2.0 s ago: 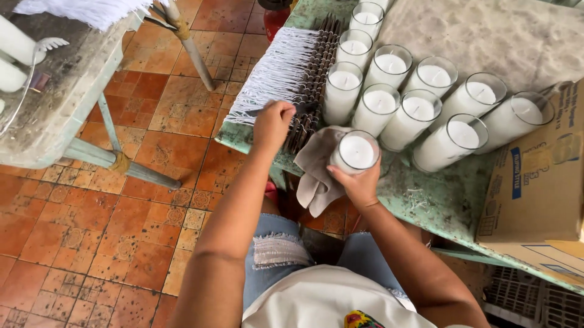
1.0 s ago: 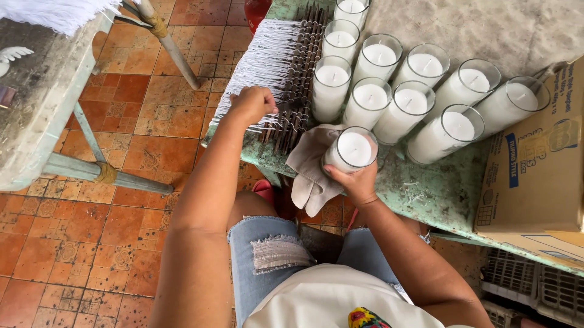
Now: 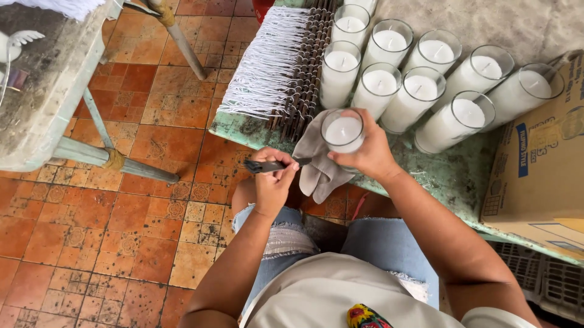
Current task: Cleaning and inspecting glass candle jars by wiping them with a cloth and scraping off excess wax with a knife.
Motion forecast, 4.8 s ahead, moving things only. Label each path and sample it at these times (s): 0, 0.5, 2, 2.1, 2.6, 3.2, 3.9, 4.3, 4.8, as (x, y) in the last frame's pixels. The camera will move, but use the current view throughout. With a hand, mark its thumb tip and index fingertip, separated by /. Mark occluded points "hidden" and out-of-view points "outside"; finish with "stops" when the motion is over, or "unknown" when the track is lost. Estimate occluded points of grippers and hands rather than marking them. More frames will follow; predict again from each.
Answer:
white candle in glass jar: (344, 134) (335, 135) (327, 140) stops
black-handled knife: (276, 165) (262, 185) (292, 133) (296, 133) (312, 144) (324, 145) (334, 145) (337, 142) (342, 140)
left hand: (294, 163)/(275, 153) (300, 168)/(306, 161) (329, 123)/(331, 106) (331, 123)/(333, 108) (337, 127)/(338, 117) (339, 126)/(337, 119) (340, 128)/(334, 121) (340, 125)/(330, 122) (339, 124)/(328, 122)
right hand: (326, 157)/(343, 111) (321, 158)/(332, 116) (320, 163)/(328, 125) (317, 163)/(326, 124) (320, 164)/(327, 134) (322, 163)/(330, 132) (318, 163)/(329, 130) (318, 164)/(328, 128) (315, 166)/(324, 122)

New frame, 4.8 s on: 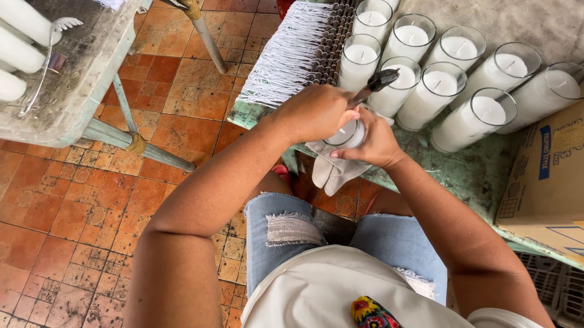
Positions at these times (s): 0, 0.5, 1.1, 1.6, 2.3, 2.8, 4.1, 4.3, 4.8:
white candle in glass jar: (345, 134) (352, 132) (346, 138) (342, 141) (362, 164) (342, 149) (357, 151) (362, 149) (366, 154)
black-handled knife: (367, 91) (268, 114) (297, 129) (338, 116) (297, 148) (315, 116) (265, 137) (317, 192) (349, 194)
left hand: (358, 114)/(347, 112) (288, 109)/(291, 111) (325, 129)/(329, 128) (346, 123)/(335, 121) (317, 147)/(320, 144) (333, 127)/(333, 114) (283, 123)/(283, 121) (327, 183)/(334, 179) (338, 187)/(360, 163)
right hand: (331, 156)/(343, 113) (334, 155)/(352, 111) (335, 162)/(348, 114) (329, 165)/(342, 118) (339, 175)/(367, 142) (326, 161)/(352, 125) (337, 164)/(365, 131) (340, 162)/(372, 128) (343, 167)/(373, 130)

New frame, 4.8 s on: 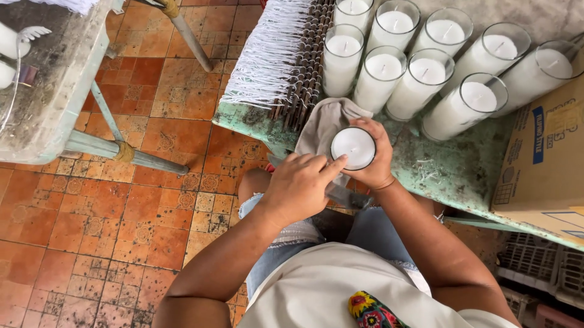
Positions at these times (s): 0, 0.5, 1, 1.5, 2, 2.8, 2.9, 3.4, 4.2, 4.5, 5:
white candle in glass jar: (352, 149) (351, 149) (370, 136) (370, 128) (362, 121) (372, 115) (373, 115) (363, 119) (362, 126) (362, 119) (364, 121)
black-handled knife: (338, 191) (348, 189) (295, 164) (283, 162) (301, 127) (368, 121) (369, 124) (306, 108) (337, 114) (268, 101) (309, 124)
left hand: (326, 184)/(346, 159) (339, 182)/(360, 163) (304, 167)/(298, 147) (301, 157)/(295, 170) (299, 130)/(304, 104) (375, 105)/(371, 110) (374, 110)/(376, 121) (327, 110)/(316, 108) (326, 109)/(344, 106) (311, 107)/(295, 105) (317, 123)/(321, 116)
right hand: (330, 164)/(358, 123) (333, 161)/(357, 124) (343, 158)/(374, 112) (342, 150)/(372, 106) (339, 139)/(366, 98) (342, 139)/(363, 95) (342, 141)/(363, 96) (338, 142)/(359, 99) (341, 150)/(365, 103) (335, 143)/(374, 97) (353, 144)/(378, 100)

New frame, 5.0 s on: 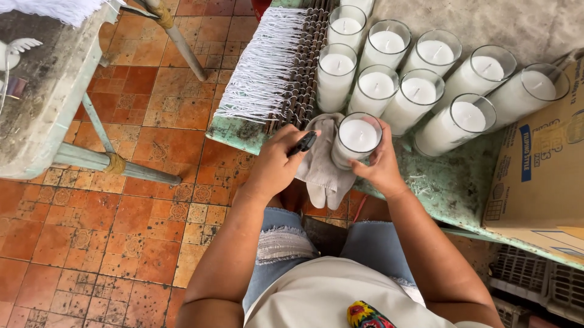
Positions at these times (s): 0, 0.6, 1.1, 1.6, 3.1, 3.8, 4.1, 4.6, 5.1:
white candle in glass jar: (356, 139) (357, 142) (354, 136) (326, 149) (331, 147) (316, 155) stops
black-handled knife: (301, 145) (276, 145) (288, 184) (273, 120) (269, 165) (265, 122) (291, 115) (297, 114) (302, 114)
left hand: (310, 144)/(313, 137) (277, 130)/(292, 116) (307, 180)/(310, 172) (305, 128)/(304, 120) (288, 170)/(289, 167) (290, 128)/(289, 109) (310, 129)/(308, 112) (314, 125)/(313, 107) (317, 127)/(318, 111)
right hand: (346, 162)/(369, 119) (343, 162)/(368, 117) (327, 149)/(371, 119) (322, 178)/(317, 128) (327, 175)/(323, 129) (312, 182)/(311, 136) (312, 183)/(312, 135) stops

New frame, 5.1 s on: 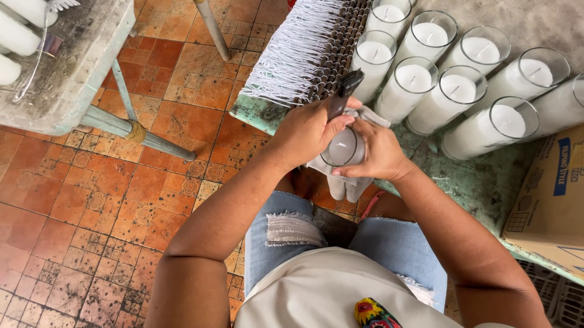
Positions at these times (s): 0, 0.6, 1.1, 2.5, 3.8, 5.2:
white candle in glass jar: (342, 148) (360, 143) (365, 150) (376, 158) (390, 144) (384, 138)
black-handled knife: (339, 101) (283, 138) (326, 146) (347, 172) (382, 143) (276, 108)
left hand: (353, 116)/(356, 100) (304, 129)/(308, 131) (320, 147)/(331, 138) (332, 164)/(367, 158) (380, 130)/(388, 139) (289, 101)/(298, 101)
right hand: (334, 174)/(345, 128) (349, 171)/(356, 123) (356, 178)/(364, 127) (363, 188)/(368, 137) (360, 163)/(389, 122) (356, 151)/(409, 130)

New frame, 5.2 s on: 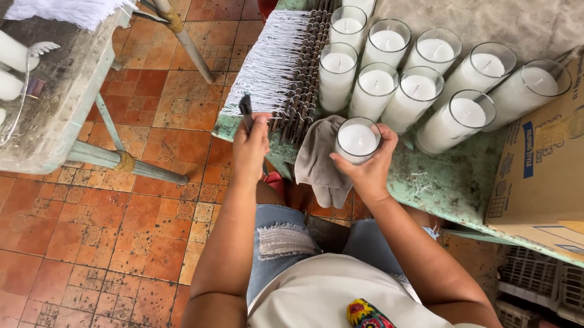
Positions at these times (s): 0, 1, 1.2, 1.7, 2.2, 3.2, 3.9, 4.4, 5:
white candle in glass jar: (357, 142) (354, 145) (385, 153) (499, 161) (504, 138) (508, 133) stops
black-handled knife: (250, 126) (306, 149) (305, 149) (306, 149) (306, 148) (305, 148) (305, 146) (309, 146) (316, 142)
gray wiping cloth: (321, 163) (321, 163) (321, 163) (321, 163) (321, 163) (321, 163) (321, 163) (321, 163) (342, 150)
white candle in glass jar: (526, 91) (526, 91) (526, 91) (526, 91) (526, 91) (526, 91) (526, 91) (514, 85) outside
left hand: (262, 118)/(270, 117) (314, 148)/(320, 139) (314, 148)/(320, 140) (314, 149)/(322, 139) (314, 149)/(321, 139) (313, 149)/(321, 139) (314, 149)/(321, 141) (325, 151)/(323, 141) (330, 156)/(326, 142)
right hand: (332, 158)/(378, 132) (352, 170)/(350, 119) (385, 181)/(386, 119) (494, 185)/(524, 120) (501, 162)/(547, 115) (561, 79)/outside (499, 92)/(544, 49) (496, 108)/(530, 61) (570, 88)/(583, 65)

